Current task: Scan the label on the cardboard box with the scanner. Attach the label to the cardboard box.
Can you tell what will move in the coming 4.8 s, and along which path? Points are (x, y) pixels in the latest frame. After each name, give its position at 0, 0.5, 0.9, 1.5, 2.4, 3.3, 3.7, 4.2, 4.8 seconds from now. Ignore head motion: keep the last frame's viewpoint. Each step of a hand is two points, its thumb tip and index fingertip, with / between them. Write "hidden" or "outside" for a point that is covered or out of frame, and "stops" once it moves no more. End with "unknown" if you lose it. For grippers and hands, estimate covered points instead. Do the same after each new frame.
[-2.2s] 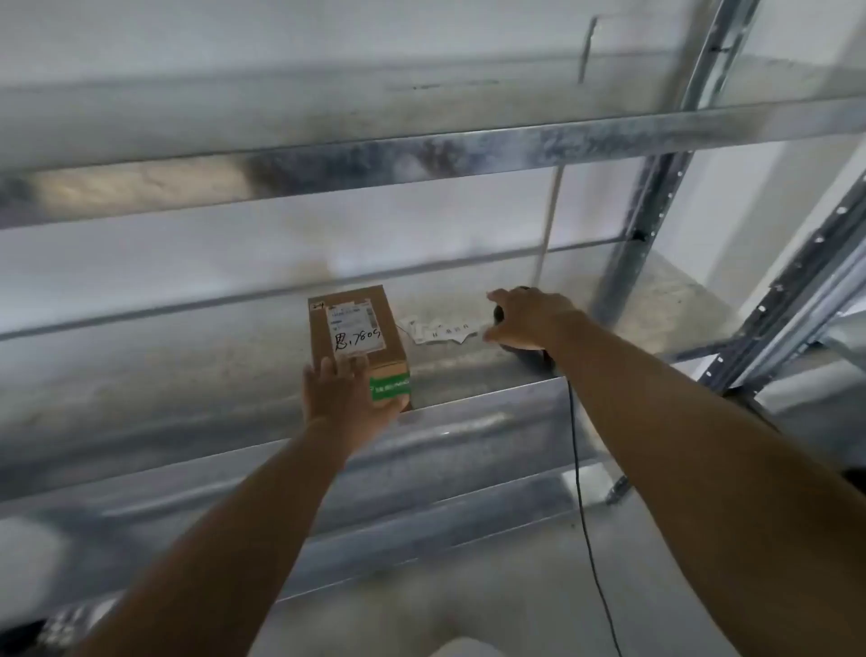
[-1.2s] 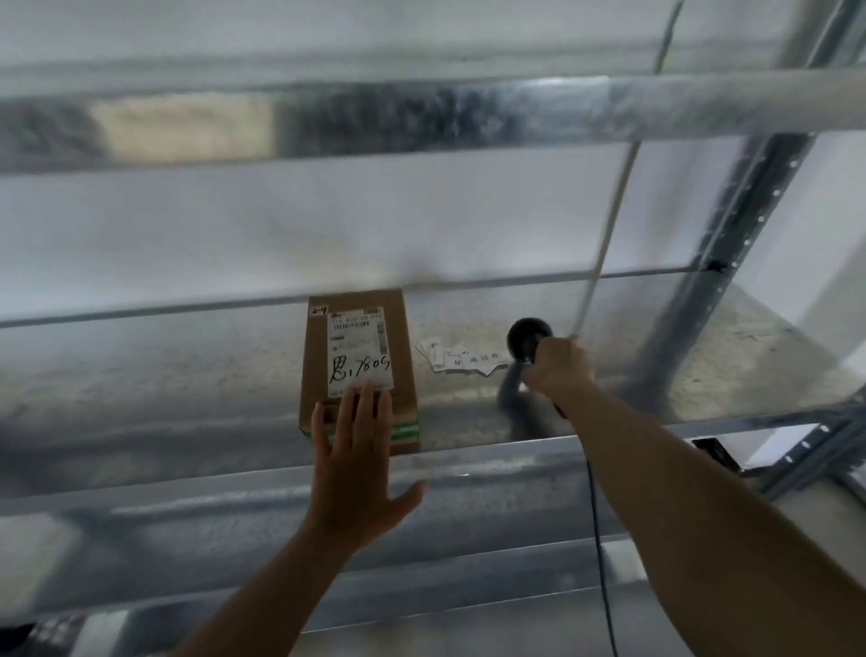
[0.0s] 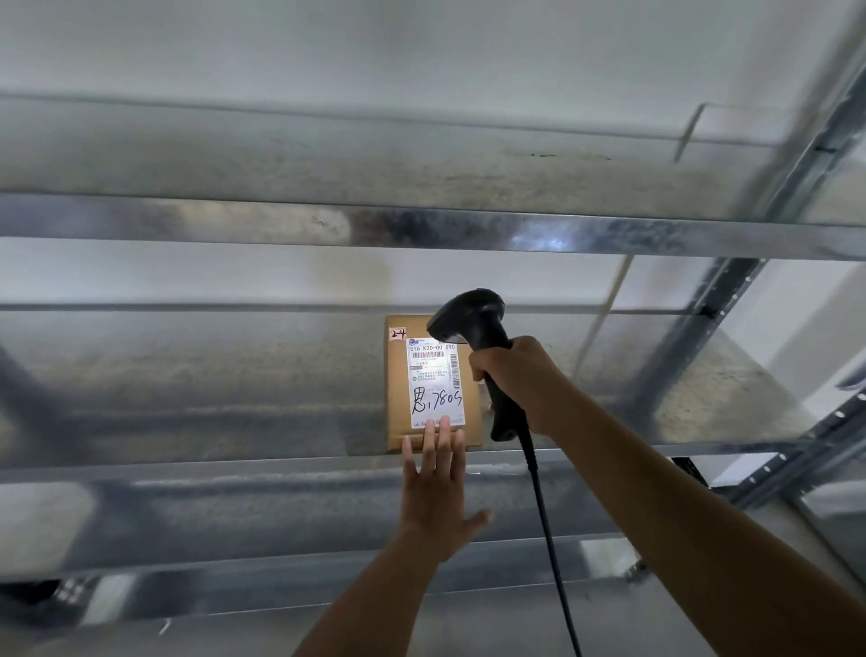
black corded barcode scanner: (490, 350) (498, 348) (577, 354) (617, 392) (603, 384) stops
small white sticker label with Chinese characters: hidden hidden hidden hidden hidden (505, 377) (509, 379) (487, 373) (445, 363)
left hand: (491, 524)/(450, 449) (490, 526)/(450, 445) (485, 491)/(458, 401) (478, 455)/(450, 396) (478, 452)/(447, 396) (478, 446)/(449, 391) (476, 448)/(448, 390) (464, 361)/(445, 351) (437, 357)/(440, 363)
right hand: (471, 380)/(476, 372) (485, 377)/(486, 371) (560, 371)/(567, 364) (605, 404)/(615, 395) (590, 385)/(603, 384) (520, 385)/(510, 372) (524, 379)/(520, 377) (509, 336)/(516, 339) (454, 369)/(455, 363)

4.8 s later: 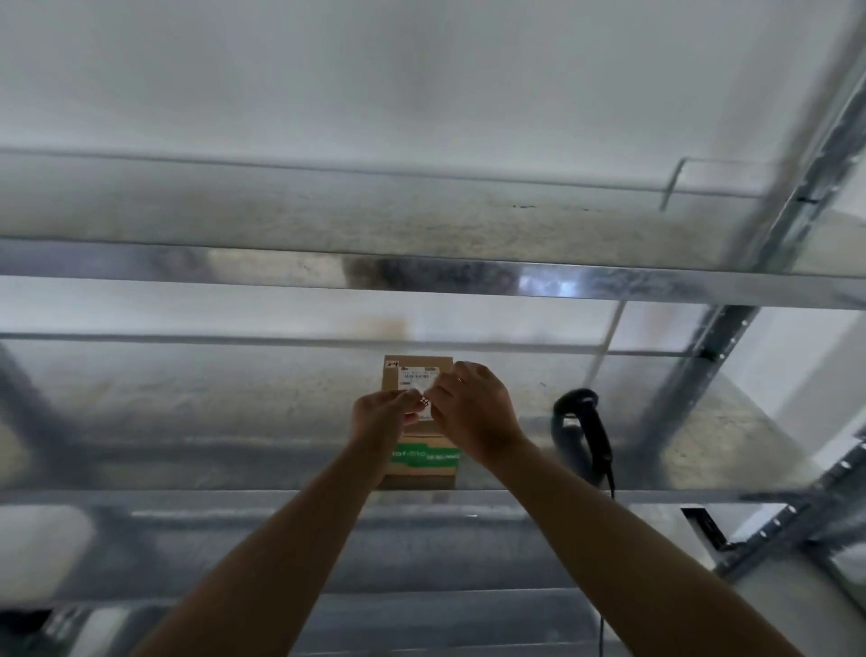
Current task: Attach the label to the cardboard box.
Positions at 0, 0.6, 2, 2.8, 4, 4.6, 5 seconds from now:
small white sticker label with Chinese characters: (424, 398) (408, 409) (572, 365) (573, 378) (402, 385) (445, 350) (429, 344)
white sticker backing paper: hidden hidden (438, 403) (536, 467) stops
left hand: (416, 393)/(420, 398) (403, 401)/(405, 409) (427, 393)/(430, 401) (514, 412)/(512, 416) (389, 391)/(393, 397) (445, 512)/(422, 443) (439, 557)/(429, 474)
right hand: (433, 404)/(434, 399) (424, 412)/(423, 407) (597, 351)/(593, 362) (593, 367)/(590, 378) (417, 392)/(419, 397) (466, 352)/(463, 359) (452, 347)/(451, 359)

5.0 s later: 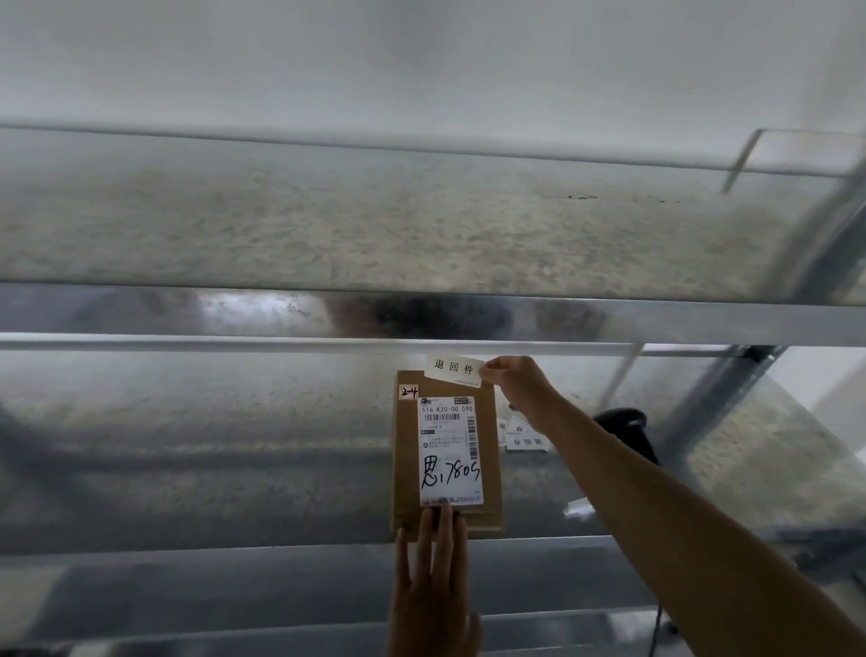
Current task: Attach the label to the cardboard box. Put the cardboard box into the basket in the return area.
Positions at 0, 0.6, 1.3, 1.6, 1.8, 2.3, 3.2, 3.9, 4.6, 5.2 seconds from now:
cardboard box with shipping label and green tape: (448, 451) (446, 452) (446, 451) (448, 452) (448, 451) (449, 450) (445, 447) (447, 444) (416, 456) (417, 453)
small white sticker label with Chinese characters: (455, 368) (436, 380) (436, 380) (435, 381) (437, 380) (441, 379) (439, 376) (444, 375) (401, 389) (398, 388)
left hand: (475, 637)/(459, 531) (463, 612)/(459, 532) (469, 625)/(461, 529) (466, 621)/(460, 530) (466, 621)/(459, 527) (466, 624)/(459, 525) (475, 647)/(459, 535) (473, 635)/(456, 525) (419, 554)/(369, 458) (408, 528)/(356, 490)
right hand: (483, 373)/(481, 387) (460, 375)/(476, 395) (462, 376)/(477, 392) (456, 373)/(467, 385) (459, 373)/(470, 387) (474, 372)/(487, 361) (399, 430)/(418, 378) (459, 478)/(497, 396) (443, 530)/(449, 448) (446, 536)/(454, 434)

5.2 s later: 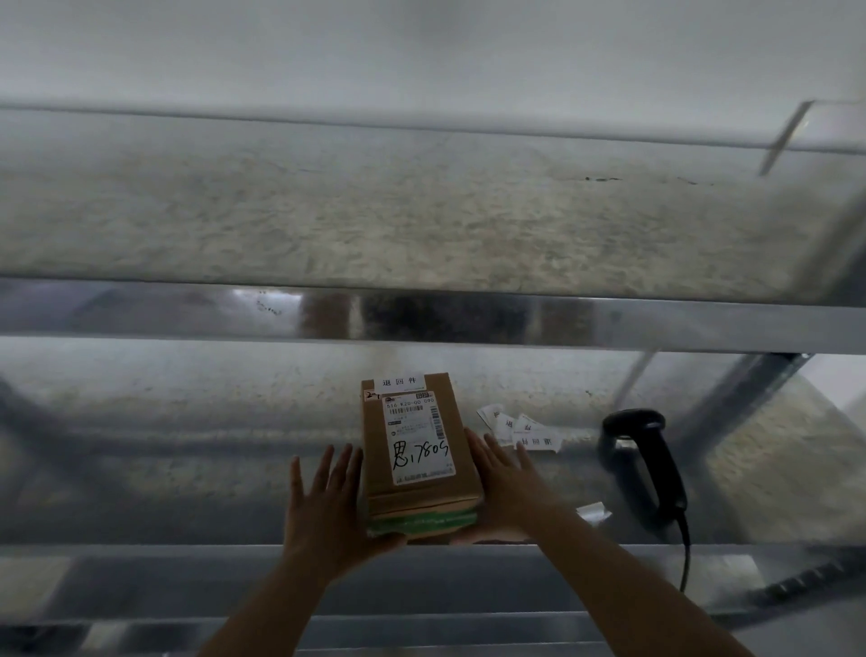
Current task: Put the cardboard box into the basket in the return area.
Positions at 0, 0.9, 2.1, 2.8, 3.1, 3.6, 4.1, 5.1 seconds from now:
cardboard box with shipping label and green tape: (419, 451) (299, 495) outside outside outside outside outside outside
small white sticker label with Chinese characters: (399, 383) (253, 406) hidden hidden outside outside outside outside
left hand: (406, 532)/(355, 487) (315, 597)/(243, 525) outside unknown
right hand: (446, 541)/(457, 433) (328, 602)/(335, 465) unknown

